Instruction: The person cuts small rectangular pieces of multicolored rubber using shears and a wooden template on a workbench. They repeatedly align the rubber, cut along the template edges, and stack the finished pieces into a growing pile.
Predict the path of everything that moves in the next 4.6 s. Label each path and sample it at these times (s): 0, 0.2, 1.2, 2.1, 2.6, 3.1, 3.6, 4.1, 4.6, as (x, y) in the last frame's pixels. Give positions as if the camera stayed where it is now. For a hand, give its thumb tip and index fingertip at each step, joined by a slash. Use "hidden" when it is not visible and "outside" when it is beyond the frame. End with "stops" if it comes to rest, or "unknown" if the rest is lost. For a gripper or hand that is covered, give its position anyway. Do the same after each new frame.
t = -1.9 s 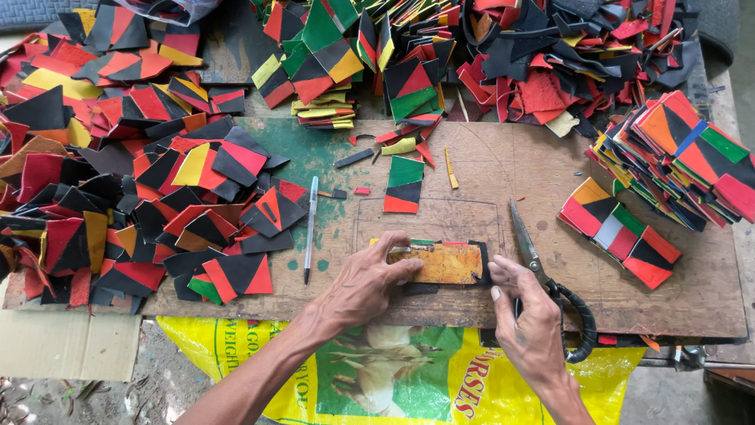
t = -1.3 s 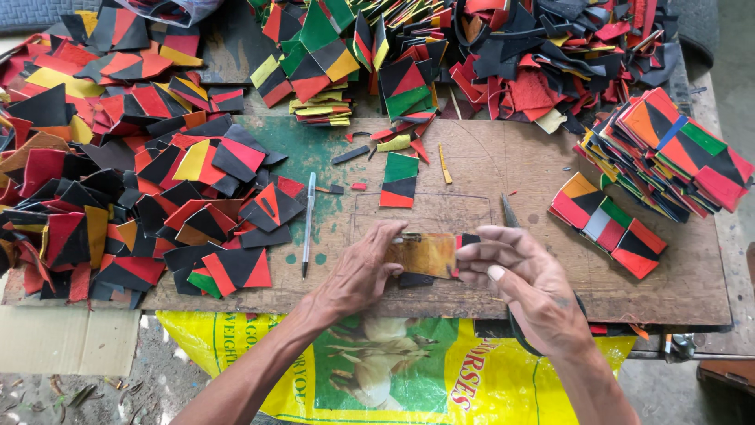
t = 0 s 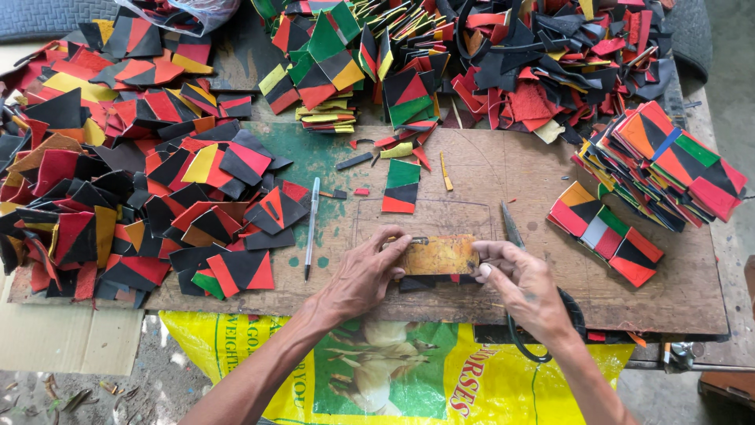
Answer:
rectangular yellow-brown wooden template: (432, 256) (432, 260) (436, 258) (388, 231) (437, 246) (405, 210) (407, 261) (415, 266) (353, 268)
black rubber piece with red wedge: (460, 277) (466, 278) (474, 262) (459, 260) (488, 268) (503, 268) (483, 267) (506, 259) (425, 243)
large black-handled shears: (524, 262) (524, 262) (524, 262) (524, 262) (524, 262) (524, 262) (524, 262) (524, 262) (518, 291)
left hand: (398, 272)/(410, 238) (397, 276)/(414, 245) (410, 274)/(410, 248) (363, 239)/(364, 223) (411, 241)/(415, 226) (370, 207)/(375, 196) (380, 242)/(389, 235) (389, 250)/(390, 230) (435, 260)/(429, 243)
right hand: (484, 266)/(476, 249) (478, 268)/(479, 252) (478, 281)/(488, 245) (479, 275)/(484, 242) (512, 266)/(510, 248) (428, 289)/(428, 249) (489, 283)/(495, 243) (508, 270)/(509, 254) (517, 305)/(527, 289)

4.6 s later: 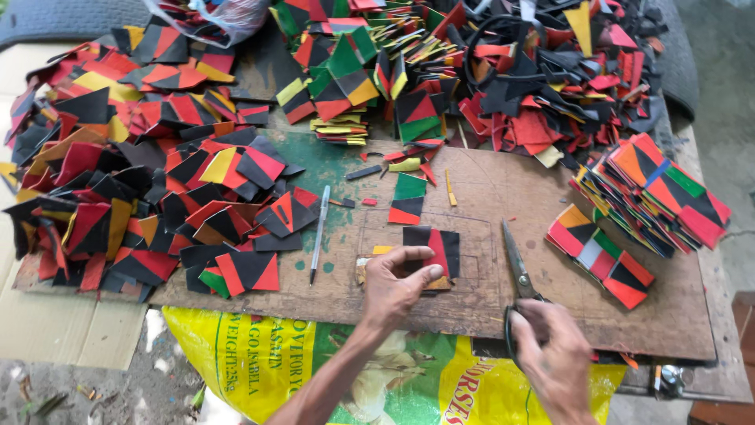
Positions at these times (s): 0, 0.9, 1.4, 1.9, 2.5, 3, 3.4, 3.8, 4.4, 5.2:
black rubber piece with red wedge: (432, 250) (415, 234) (431, 263) (427, 259) (427, 262) (404, 242) (422, 250) (430, 260) stops
large black-handled shears: (525, 292) (485, 353) (450, 347) (447, 345) (445, 343) (519, 317) (463, 338) (452, 342) stops
left hand: (441, 267)/(436, 251) (429, 248)/(424, 218) (445, 279)/(441, 246) (441, 274)/(436, 244) (441, 277)/(435, 245) (409, 251)/(407, 229) (434, 263)/(427, 237) (444, 274)/(440, 245) stops
right hand: (516, 317)/(526, 303) (467, 394)/(474, 388) (441, 368)/(448, 357) (432, 369)/(444, 359) (426, 359)/(442, 352) (497, 343)/(510, 338) (445, 377)/(457, 351) (435, 365)/(447, 347) (433, 363)/(448, 344) (426, 372)/(444, 349)

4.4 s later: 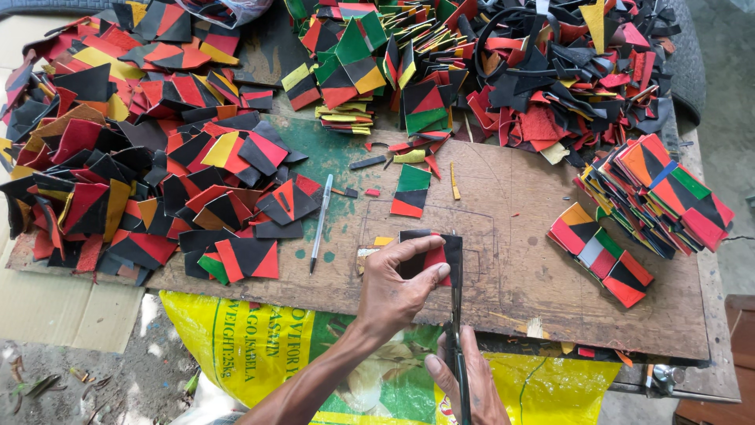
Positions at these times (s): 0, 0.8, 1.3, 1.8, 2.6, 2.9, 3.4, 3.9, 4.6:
black rubber piece with red wedge: (433, 256) (429, 256) (425, 257) (422, 257) (426, 258) (426, 258) (427, 256) (431, 255) (442, 234)
large black-handled shears: (457, 333) (453, 337) (451, 340) (446, 339) (449, 334) (450, 335) (452, 336) (454, 336) (521, 292)
left hand: (445, 270)/(440, 241) (441, 269)/(439, 240) (436, 270)/(433, 240) (435, 268)/(431, 240) (439, 271)/(434, 242) (439, 270)/(434, 240) (439, 268)/(433, 239) (444, 267)/(440, 238) (453, 234)/(455, 217)
right hand: (430, 358)/(444, 340) (423, 366)/(440, 344) (424, 365)/(440, 348) (418, 364)/(435, 346) (429, 358)/(440, 354) (432, 358)/(442, 356) (438, 355)/(444, 359) (436, 351)/(440, 355) (500, 311)/(532, 315)

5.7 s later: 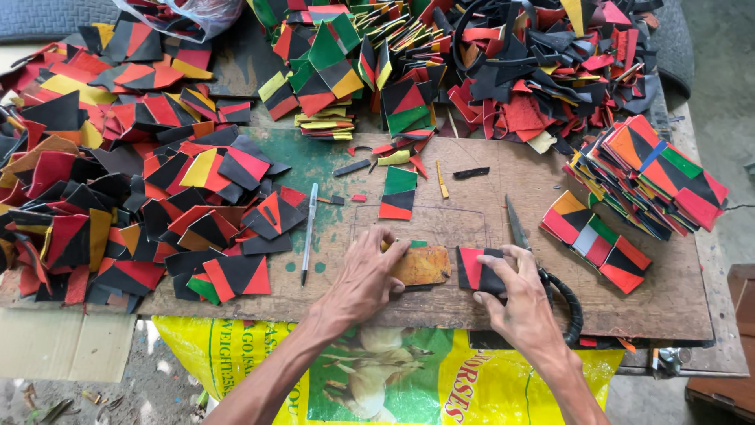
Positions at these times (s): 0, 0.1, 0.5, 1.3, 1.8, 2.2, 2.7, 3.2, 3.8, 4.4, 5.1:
rectangular yellow-brown wooden template: (415, 266) (416, 264) (416, 264) (412, 265) (399, 267) (396, 267) (397, 256) (415, 265) (417, 265) (416, 263) (406, 266)
black rubber piece with red wedge: (480, 269) (481, 268) (472, 266) (460, 267) (456, 257) (454, 256) (452, 271) (462, 263) (462, 260) (453, 248) hidden
left hand: (401, 286)/(407, 243) (399, 285)/(405, 244) (396, 284)/(401, 246) (398, 287)/(406, 249) (360, 264)/(359, 227) (358, 284)/(349, 253) (354, 255)/(353, 238) (376, 262)/(371, 242) (379, 261)/(374, 240) (379, 259)/(375, 239) (350, 267)/(354, 236)
right hand: (478, 298)/(483, 255) (480, 297)/(481, 256) (470, 295)/(473, 253) (458, 294)/(467, 245) (460, 286)/(446, 259) (457, 286)/(445, 259) (470, 282)/(470, 242) (473, 281)/(471, 248) (475, 280)/(471, 250) (461, 277)/(455, 257) (437, 283)/(418, 260)

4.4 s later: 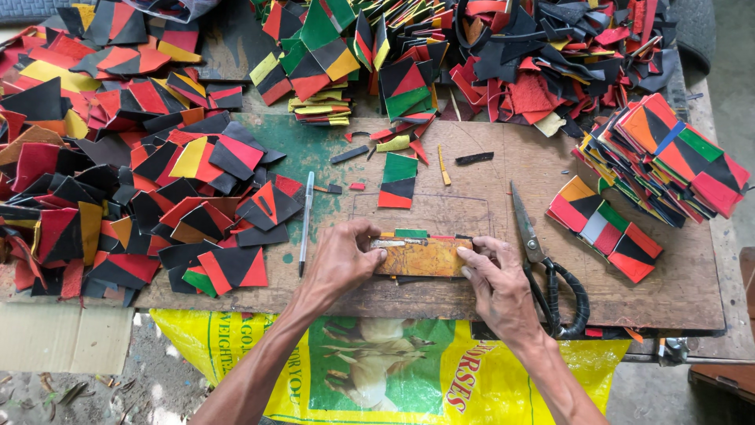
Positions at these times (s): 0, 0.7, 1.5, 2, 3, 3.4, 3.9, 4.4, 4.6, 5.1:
black rubber piece with red wedge: (461, 240) hidden hidden (446, 243) (454, 240) (449, 240) hidden hidden hidden hidden
left hand: (383, 252)/(378, 231) (353, 260)/(357, 228) (366, 267)/(368, 233) (370, 267)/(377, 239) (370, 266)/(379, 238) (371, 269)/(380, 244) (372, 285)/(373, 255) (371, 284)/(374, 253) (372, 283)/(374, 253) (368, 279)/(366, 243)
right hand: (469, 270)/(463, 250) (443, 276)/(424, 253) (437, 283)/(427, 262) (468, 283)/(447, 262) (471, 277)/(459, 256) (453, 278)/(444, 258) (433, 243)/(428, 232) (431, 248)/(423, 233) (431, 250)/(420, 234) (433, 262)/(417, 244)

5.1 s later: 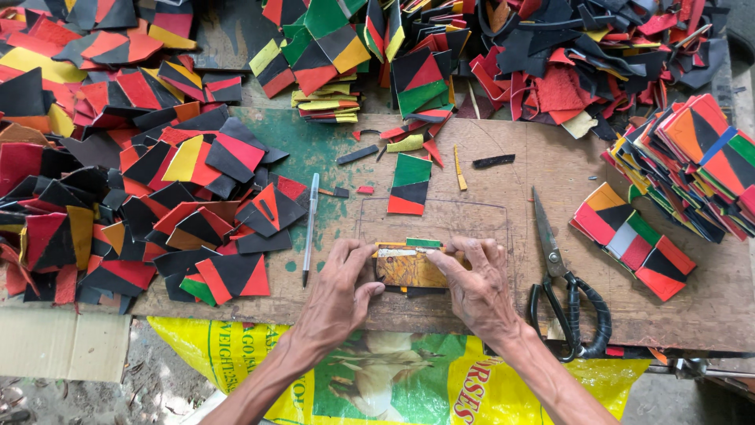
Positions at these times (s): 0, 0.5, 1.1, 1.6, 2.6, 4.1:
rectangular yellow-brown wooden template: (422, 268) (425, 266) (455, 271) (416, 263) (417, 268) (448, 265)
left hand: (376, 286)/(374, 248) (379, 277)/(382, 259) (485, 245)/(481, 245) (373, 278)/(368, 238) (376, 286)/(371, 240) (408, 295)/(443, 275)
right hand: (447, 268)/(430, 250) (447, 275)/(446, 265) (467, 270)/(461, 257) (436, 283)/(437, 254) (447, 285)/(412, 263) (504, 292)/(520, 252)

